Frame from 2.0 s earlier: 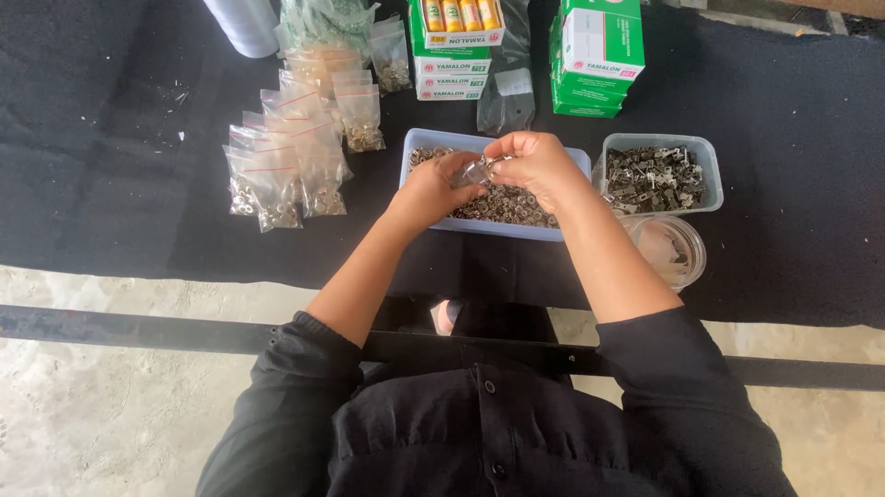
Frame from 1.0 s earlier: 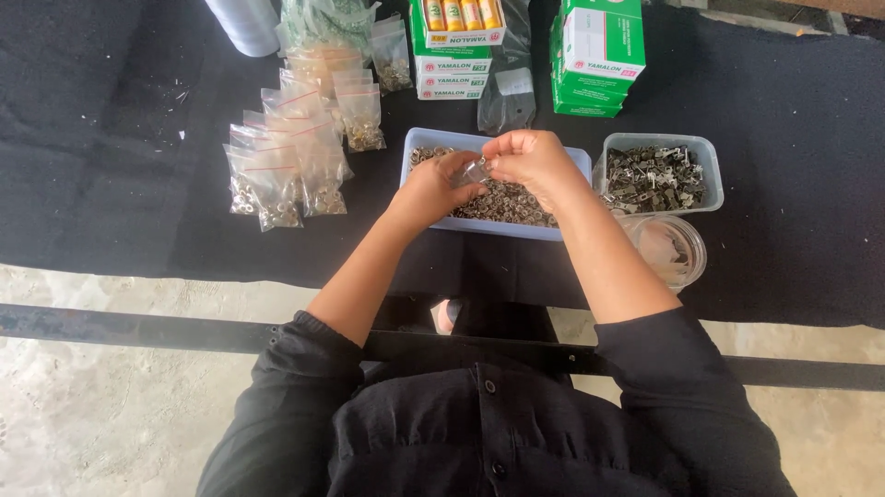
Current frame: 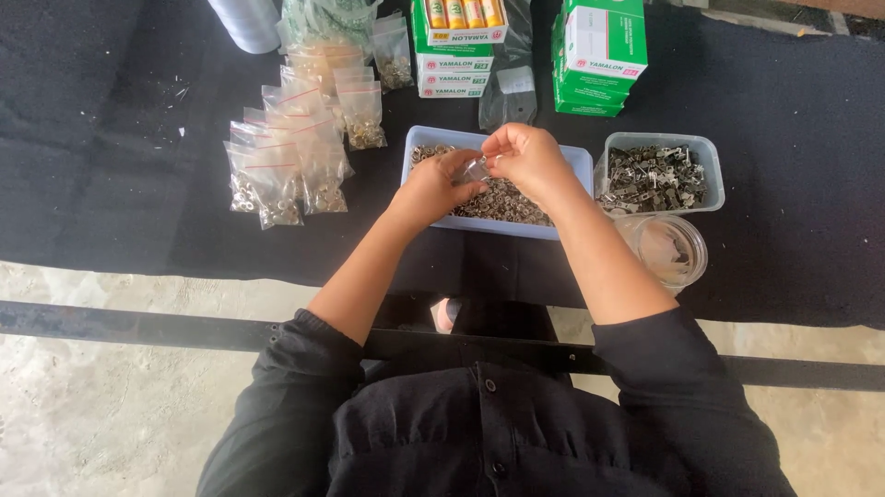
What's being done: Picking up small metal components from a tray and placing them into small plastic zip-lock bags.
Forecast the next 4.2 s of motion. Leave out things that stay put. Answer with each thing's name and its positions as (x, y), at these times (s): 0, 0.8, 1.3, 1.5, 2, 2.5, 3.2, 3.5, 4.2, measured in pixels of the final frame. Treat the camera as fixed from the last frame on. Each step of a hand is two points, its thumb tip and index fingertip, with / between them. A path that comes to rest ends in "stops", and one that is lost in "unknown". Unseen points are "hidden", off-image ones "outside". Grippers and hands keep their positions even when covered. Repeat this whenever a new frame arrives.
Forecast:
handful of small metal components: hidden hidden hidden hidden (519, 181) (520, 173) (501, 163) (497, 161) (490, 162)
right hand: (496, 163)/(484, 147) (525, 101)/(478, 101) (508, 184)/(497, 176) (499, 214)/(493, 188) (516, 184)/(512, 167) (518, 177)/(513, 159) (504, 163)/(498, 148) (494, 168)/(488, 149) (492, 166)/(486, 150)

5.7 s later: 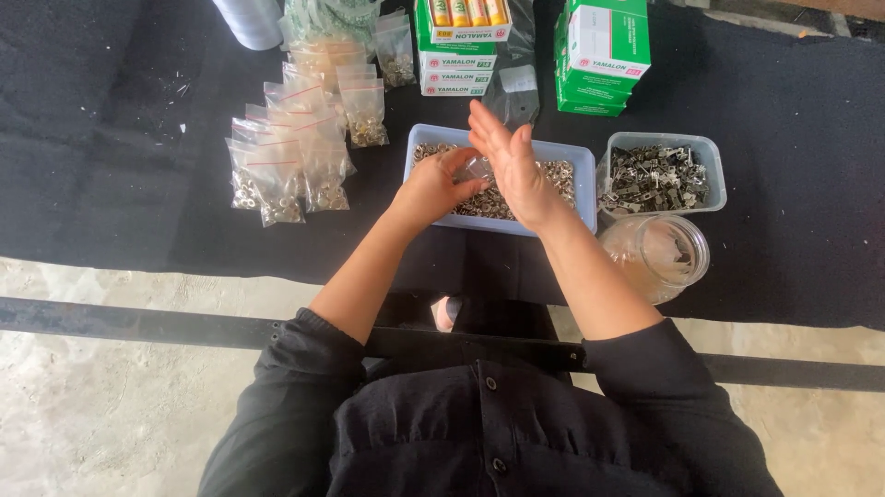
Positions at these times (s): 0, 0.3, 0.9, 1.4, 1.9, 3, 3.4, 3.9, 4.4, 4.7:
small clear zip-lock bag: (476, 171) (473, 161) (492, 181) (508, 192) (442, 190) (367, 122) stops
small clear zip-lock bag: hidden hidden hidden hidden hidden hidden hidden (714, 212) (552, 208) (529, 222)
left hand: (483, 190)/(480, 159) (486, 178)/(480, 151) (485, 158)/(514, 152) (525, 223)/(526, 216) (443, 182)/(449, 187) (356, 103)/(358, 75) (374, 118)/(370, 82) (554, 267)/(569, 248) (533, 212)/(561, 194) (532, 230)/(528, 220)
right hand: (529, 130)/(473, 105) (548, 128)/(509, 105) (502, 165)/(513, 161) (528, 178)/(533, 178) (534, 232)/(533, 217) (737, 230)/(739, 227) (660, 255)/(657, 261) (750, 222)/(731, 225) (567, 235)/(561, 240) (580, 235)/(583, 209)

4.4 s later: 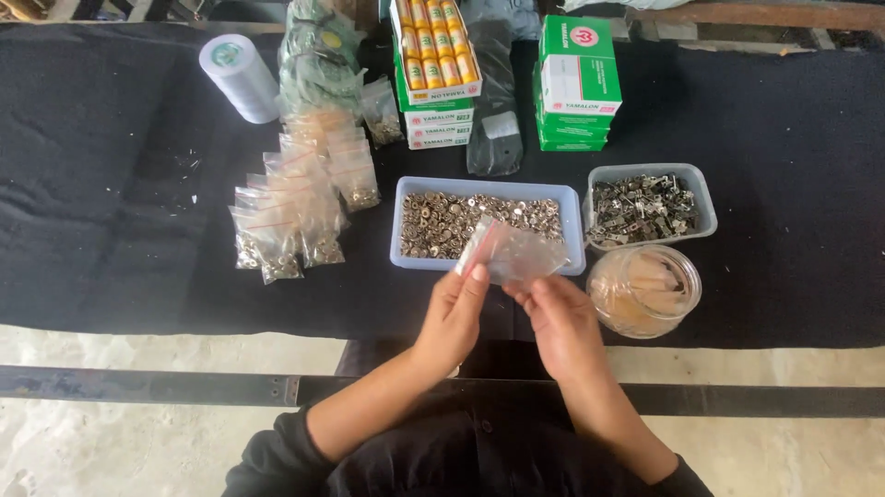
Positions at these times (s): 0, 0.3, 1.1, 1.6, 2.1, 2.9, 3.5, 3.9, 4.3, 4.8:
small clear zip-lock bag: (513, 254) (495, 268) (495, 319) (464, 363) (440, 286) (448, 204) (458, 213) (462, 217) stops
handful of small metal components: hidden hidden hidden hidden hidden (499, 225) (503, 219) (493, 209) stops
left hand: (489, 261)/(517, 241) (498, 276)/(493, 266) (503, 321)/(507, 310) (476, 386)/(501, 353) (446, 285)/(464, 258) (466, 220)/(452, 184) (470, 232)/(461, 193) (471, 234)/(465, 198) stops
right hand: (534, 278)/(529, 283) (549, 276)/(549, 251) (504, 328)/(496, 312) (481, 378)/(479, 377) (512, 234)/(505, 227) (497, 215)/(496, 204) (501, 209)/(497, 197) (494, 206)/(492, 193) (485, 209)/(480, 195) (485, 214)/(480, 197)

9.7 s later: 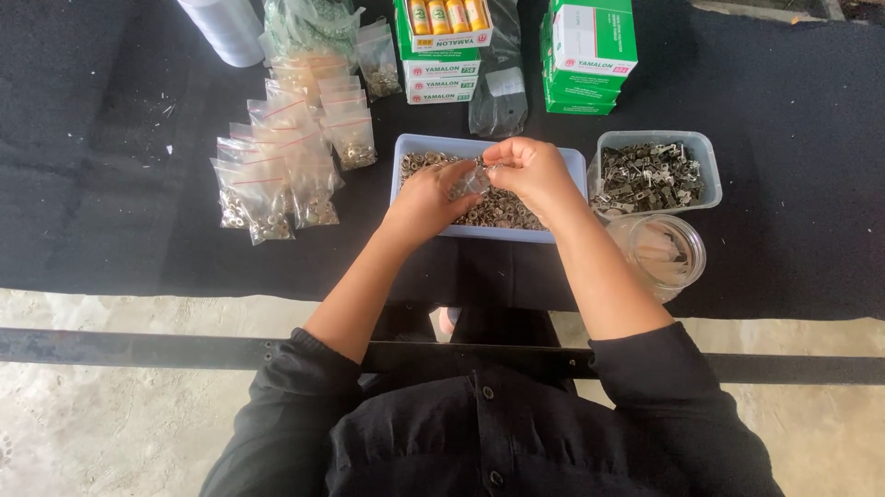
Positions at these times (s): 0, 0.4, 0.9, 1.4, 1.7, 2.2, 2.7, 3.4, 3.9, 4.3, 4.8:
handful of small metal components: hidden hidden hidden hidden hidden hidden hidden (513, 175) (516, 173) (497, 171) (489, 170)
right hand: (491, 176)/(485, 153) (493, 176)/(483, 158) (489, 143)/(478, 139) (504, 127)/(468, 115) (506, 135)/(466, 112) (503, 214)/(501, 187) (494, 215)/(495, 196) (518, 183)/(514, 159) (519, 177)/(512, 162) (502, 175)/(497, 159) (493, 176)/(488, 160)

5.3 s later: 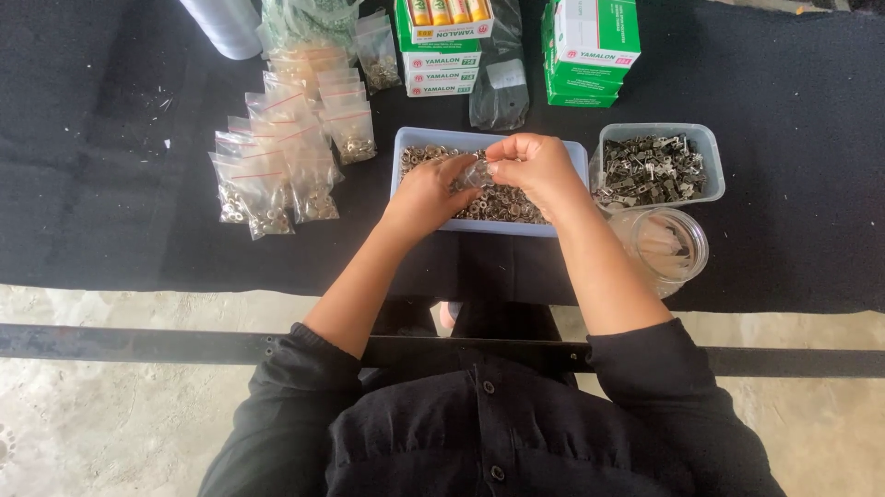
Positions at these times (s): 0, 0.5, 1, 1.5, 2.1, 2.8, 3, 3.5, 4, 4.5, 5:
small clear zip-lock bag: (472, 175) (470, 175) (471, 174) (472, 174) (449, 161) (482, 189) (489, 200) (476, 279) (360, 181) (357, 154) (367, 158)
left hand: (480, 194)/(475, 160) (478, 195)/(474, 159) (477, 194)/(473, 161) (477, 193)/(474, 159) (458, 161)/(459, 135) (486, 182)/(504, 162) (508, 223)/(512, 205) (484, 277)/(494, 267) (355, 194)/(359, 175) (345, 144)/(351, 145) (386, 196)/(379, 154)
right hand: (492, 171)/(488, 152) (494, 169)/(484, 153) (501, 171)/(482, 137) (498, 169)/(479, 135) (502, 159)/(494, 146) (491, 167)/(496, 163) (499, 173)/(506, 173) (483, 265)/(485, 263) (529, 309)/(522, 295) (555, 336)/(541, 326) (716, 259)/(702, 247)

